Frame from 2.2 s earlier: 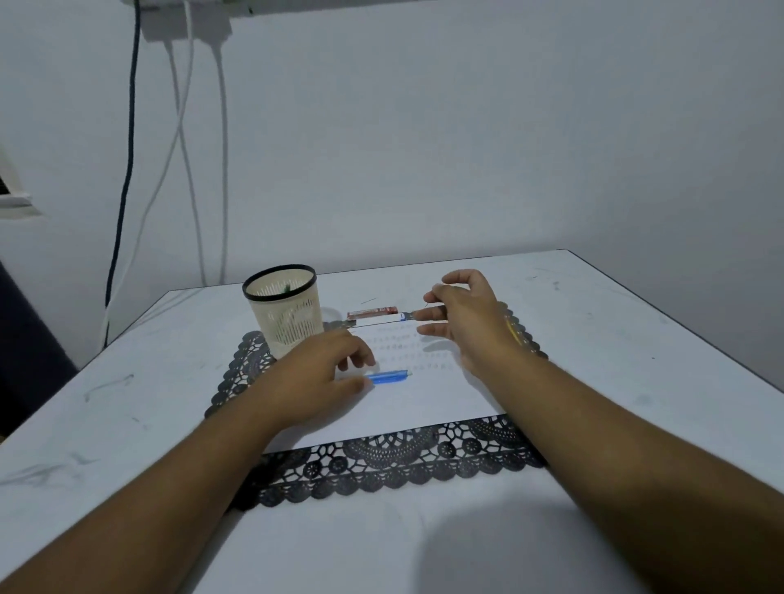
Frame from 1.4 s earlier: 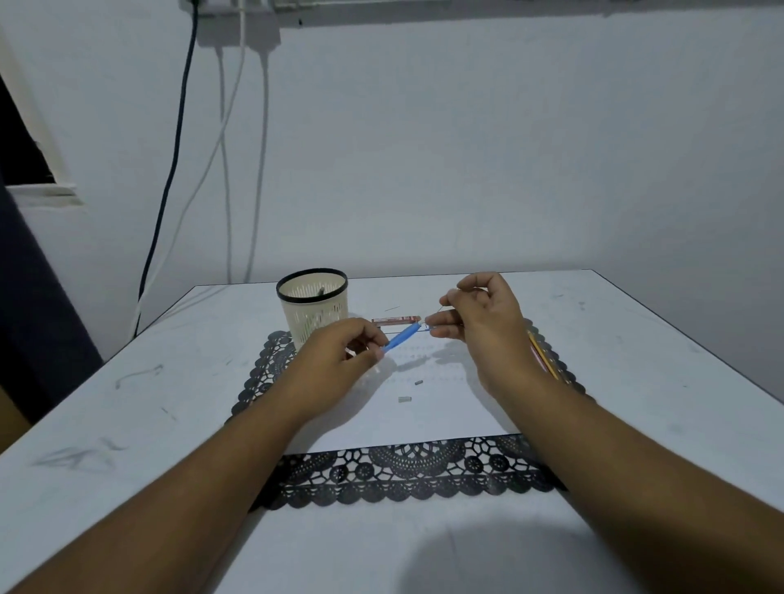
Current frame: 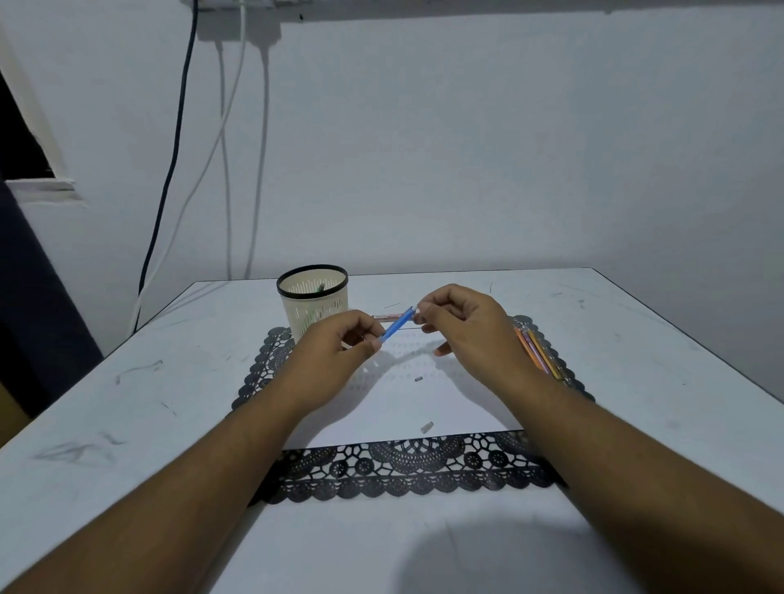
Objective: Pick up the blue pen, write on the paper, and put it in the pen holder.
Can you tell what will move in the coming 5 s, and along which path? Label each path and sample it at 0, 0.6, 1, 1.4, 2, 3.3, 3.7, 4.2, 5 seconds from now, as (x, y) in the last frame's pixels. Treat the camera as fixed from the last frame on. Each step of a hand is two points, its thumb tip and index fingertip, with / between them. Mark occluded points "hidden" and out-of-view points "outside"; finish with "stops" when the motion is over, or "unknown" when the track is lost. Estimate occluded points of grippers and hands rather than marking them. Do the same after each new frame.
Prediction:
blue mechanical pencil: (379, 340) (375, 344) (376, 344) (380, 344) (380, 342) (376, 343) (383, 345) (386, 345) (443, 315)
small translucent pencil cap: (426, 426) (426, 426) (426, 426) (426, 426) (426, 426) (428, 381) (425, 322) (421, 321) (479, 270)
tiny gray pencil eraser: (419, 378) (417, 377) (427, 319) (417, 316) (416, 317) (411, 316) hidden hidden hidden
left hand: (377, 339)/(383, 336) (373, 342)/(380, 338) (374, 342)/(381, 340) (376, 343)/(384, 342) (376, 341)/(383, 339) (372, 343)/(379, 340) (379, 344)/(385, 344) (381, 344)/(388, 343) (406, 358)/(406, 362)
right hand: (427, 308)/(422, 313) (417, 371)/(418, 375) (436, 314)/(429, 312) (423, 310)/(418, 310) (424, 311)/(419, 313) (425, 368)/(431, 370) (433, 320)/(428, 322) (423, 319)/(419, 320) (477, 265)/(470, 293)

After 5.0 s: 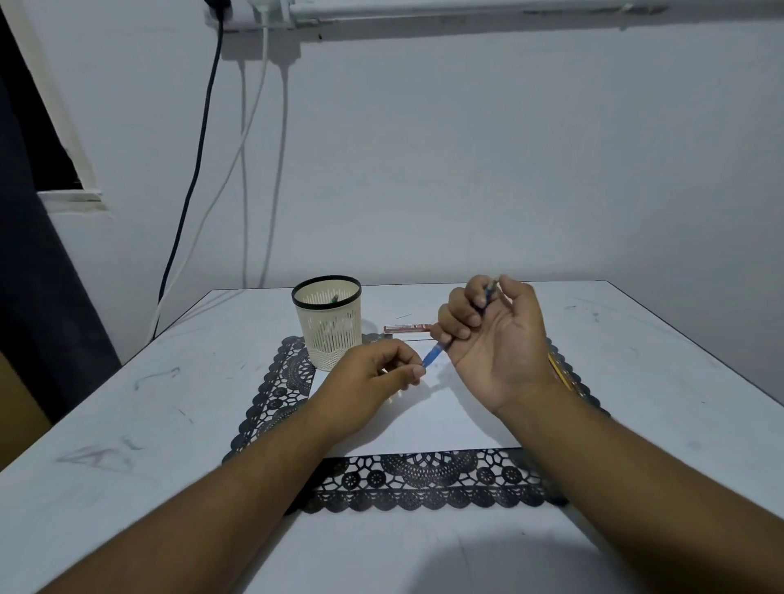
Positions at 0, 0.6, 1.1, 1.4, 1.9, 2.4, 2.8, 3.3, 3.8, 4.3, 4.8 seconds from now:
right hand: (491, 280)/(485, 307) (491, 286)/(496, 311) (498, 279)/(487, 313) (498, 285)/(492, 314) (501, 285)/(497, 316) (494, 286)/(492, 317) (493, 286)/(491, 317) (491, 280)/(477, 308) (500, 286)/(487, 315) (498, 288)/(493, 315) (498, 290)/(494, 316)

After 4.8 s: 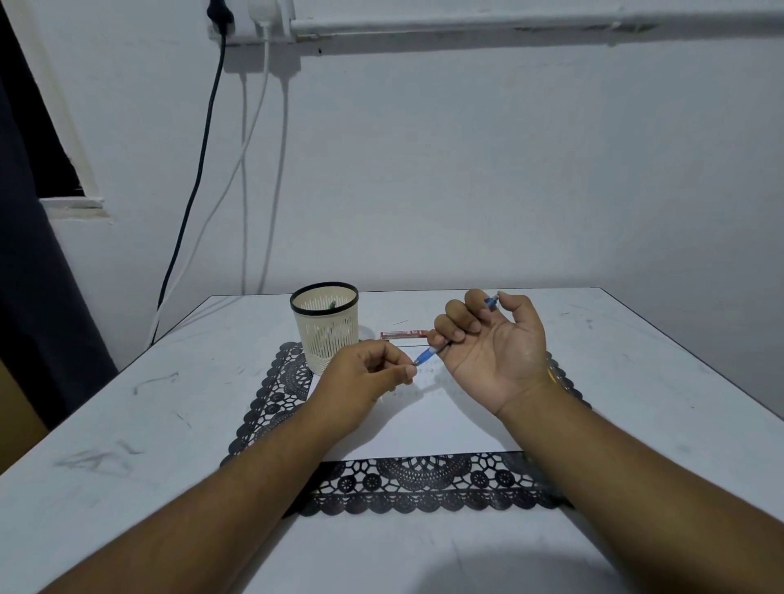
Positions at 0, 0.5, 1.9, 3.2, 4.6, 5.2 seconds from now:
blue mechanical pencil: (456, 331) (464, 326) (458, 349) (426, 358) (415, 364) (421, 360)
small translucent pencil cap: (496, 296) (508, 292) (501, 331) (462, 329) (443, 328) (449, 325)
left hand: (412, 369)/(411, 372) (411, 370)/(416, 365) (353, 366)/(337, 396) (351, 376)/(338, 402) stops
right hand: (492, 296)/(488, 322) (504, 290)/(493, 316) (423, 359)/(413, 362) (391, 387)/(391, 381) (389, 399)/(394, 394) (396, 395)/(401, 392)

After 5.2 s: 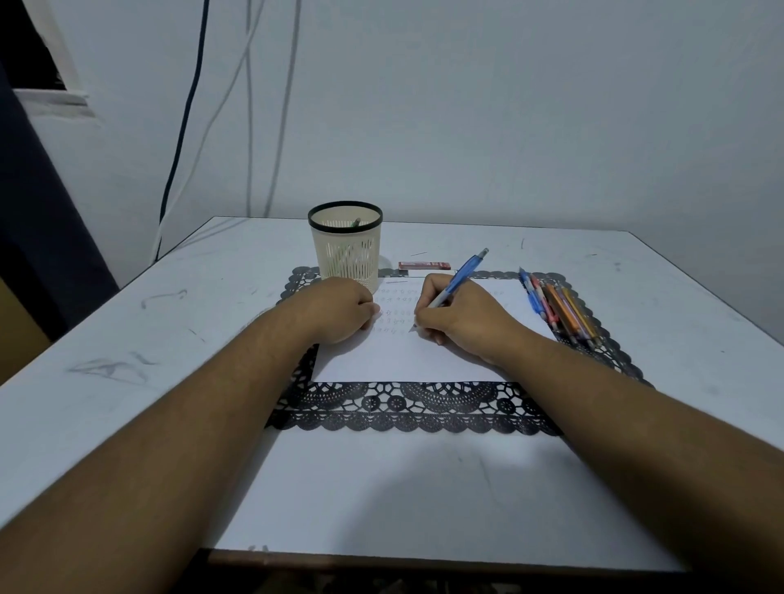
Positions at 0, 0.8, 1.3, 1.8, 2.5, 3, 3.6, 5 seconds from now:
blue mechanical pencil: (450, 288) (449, 291) (456, 289) (454, 289) (463, 288) (463, 288) (473, 283) (406, 154)
small translucent pencil cap: (484, 251) (481, 253) (490, 250) (488, 253) (495, 249) (494, 249) (511, 248) (437, 107)
left hand: (373, 303)/(358, 327) (372, 303)/(359, 327) (373, 303)/(359, 327) (372, 301)/(359, 327) (370, 304)/(358, 328) (371, 302)/(358, 327) (370, 304)/(358, 329) (368, 270)/(313, 214)
right hand: (420, 322)/(427, 319) (417, 326)/(427, 321) (425, 323)/(434, 319) (422, 322)/(432, 319) (430, 321)/(440, 319) (430, 322)/(441, 319) (436, 317)/(445, 314) (410, 147)/(423, 105)

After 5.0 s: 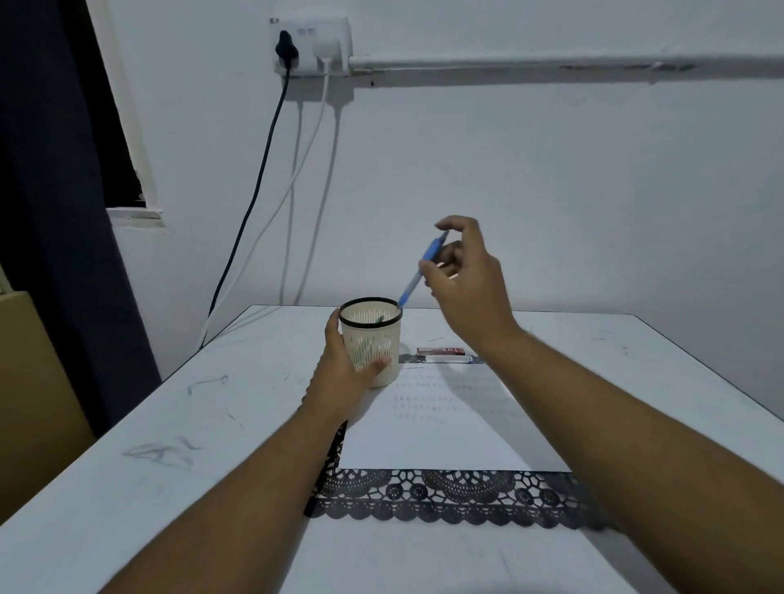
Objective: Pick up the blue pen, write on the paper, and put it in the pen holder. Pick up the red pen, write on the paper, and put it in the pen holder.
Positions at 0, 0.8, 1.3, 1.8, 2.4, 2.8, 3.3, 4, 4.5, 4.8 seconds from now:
blue mechanical pencil: (423, 269) (380, 329) stops
blue mechanical pencil: (545, 384) (545, 384) (545, 384) (545, 384) (548, 382) (550, 386) (551, 387) (496, 369) (429, 405) (418, 415)
left hand: (389, 358)/(342, 308) (386, 358)/(342, 308) (406, 315)/(404, 333) (431, 404)/(411, 422) (428, 406)/(408, 424) (430, 408)/(409, 426) (430, 408)/(410, 427) (437, 405)/(437, 381) (431, 402)/(432, 397) (418, 407)/(421, 410)
right hand: (426, 261)/(435, 231) (423, 291)/(409, 287) (476, 384)/(484, 402) (493, 389)/(496, 393) (549, 389)/(555, 387) (550, 387)/(558, 384) (553, 388)/(561, 386) (505, 372)/(510, 379) (469, 402)/(468, 396) (478, 408)/(473, 408)

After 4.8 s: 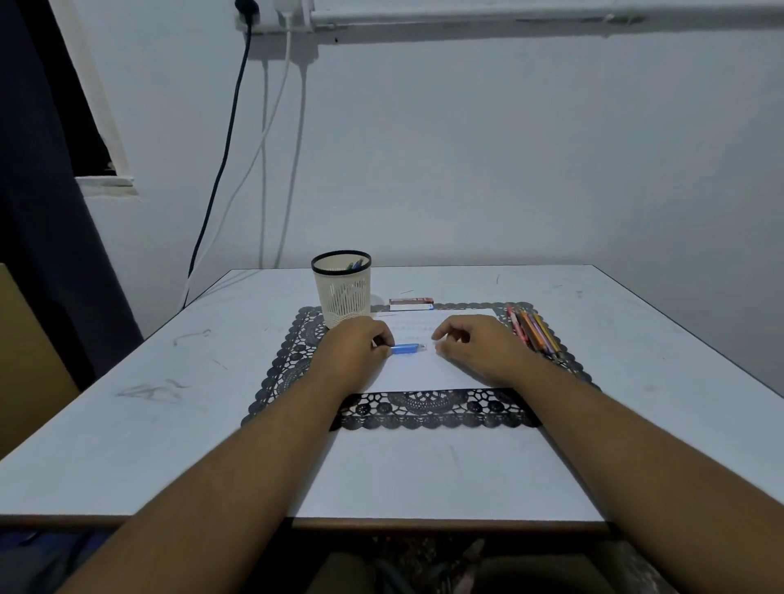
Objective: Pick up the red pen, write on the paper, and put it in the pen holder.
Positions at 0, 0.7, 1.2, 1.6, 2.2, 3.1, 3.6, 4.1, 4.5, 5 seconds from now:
blue mechanical pencil: (386, 349) (391, 345) (396, 354) (397, 354) (394, 354) (396, 359) (404, 356) (400, 354) stops
red pencil lead case: (410, 300) (410, 300) (410, 300) (410, 300) (410, 300) (410, 300) (410, 300) (410, 299) (416, 295) (421, 276)
small translucent pencil cap: (435, 344) (441, 343) (437, 339) hidden hidden (418, 348) stops
left hand: (387, 344)/(390, 347) (389, 345)/(394, 347) (399, 350)/(402, 351) (400, 350)/(402, 351) (396, 351)/(401, 352) (390, 356)/(397, 357) (402, 345)/(406, 347) (396, 345)/(402, 347) stops
right hand: (440, 341)/(436, 342) (444, 336)/(447, 345) (440, 332)/(433, 338) (437, 352)/(439, 356) (452, 342)/(453, 350) (461, 318)/(456, 327) (440, 297)/(423, 295) (429, 300)/(426, 298) (433, 300)/(431, 300) (446, 274)/(440, 284)

